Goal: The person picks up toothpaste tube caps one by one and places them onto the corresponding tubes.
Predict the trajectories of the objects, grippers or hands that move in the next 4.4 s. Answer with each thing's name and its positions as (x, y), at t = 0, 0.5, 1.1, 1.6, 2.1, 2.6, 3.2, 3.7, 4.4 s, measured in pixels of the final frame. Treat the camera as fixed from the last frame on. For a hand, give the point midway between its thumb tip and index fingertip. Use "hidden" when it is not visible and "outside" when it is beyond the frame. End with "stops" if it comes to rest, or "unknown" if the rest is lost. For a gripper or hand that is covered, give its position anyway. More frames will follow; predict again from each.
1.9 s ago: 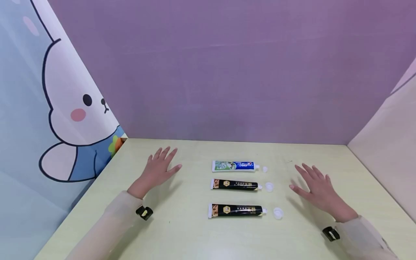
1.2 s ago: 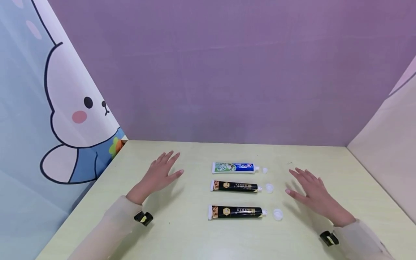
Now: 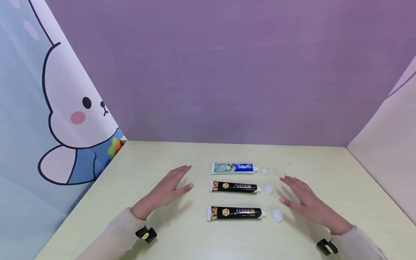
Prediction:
left hand: (190, 176) (196, 184) (205, 193) (210, 200) (213, 204) (214, 210) (213, 211) (214, 213) (214, 216)
right hand: (280, 191) (278, 194) (276, 198) (277, 205) (277, 212) (277, 215) (275, 217) stops

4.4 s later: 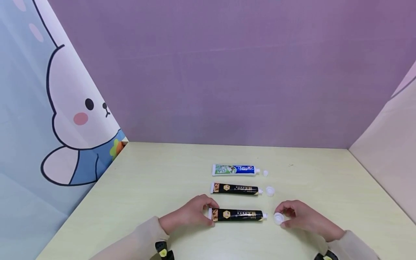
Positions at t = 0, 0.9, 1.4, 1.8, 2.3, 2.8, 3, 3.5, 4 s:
white toothpaste cap: (279, 218) (279, 216) (279, 215) (278, 212) (276, 207) (275, 204) (276, 206) stops
left hand: (215, 218) (217, 217) (217, 217) (216, 217) (216, 218) (215, 219) (215, 220) (219, 215) (224, 215)
right hand: (278, 222) (278, 221) (279, 220) (280, 218) (277, 212) (275, 208) (276, 211) stops

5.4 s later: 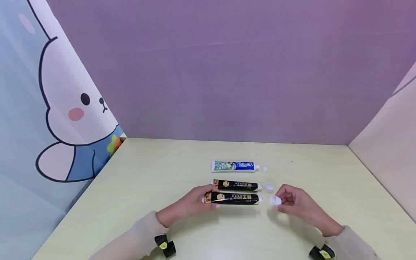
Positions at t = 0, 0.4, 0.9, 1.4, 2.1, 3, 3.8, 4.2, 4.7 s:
white toothpaste cap: (276, 200) (273, 197) (270, 194) (267, 194) (267, 194) (266, 193) (265, 194) (265, 196) (266, 198)
right hand: (274, 205) (272, 200) (267, 198) (264, 197) (265, 197) (265, 195) (263, 197) (263, 199) (262, 202)

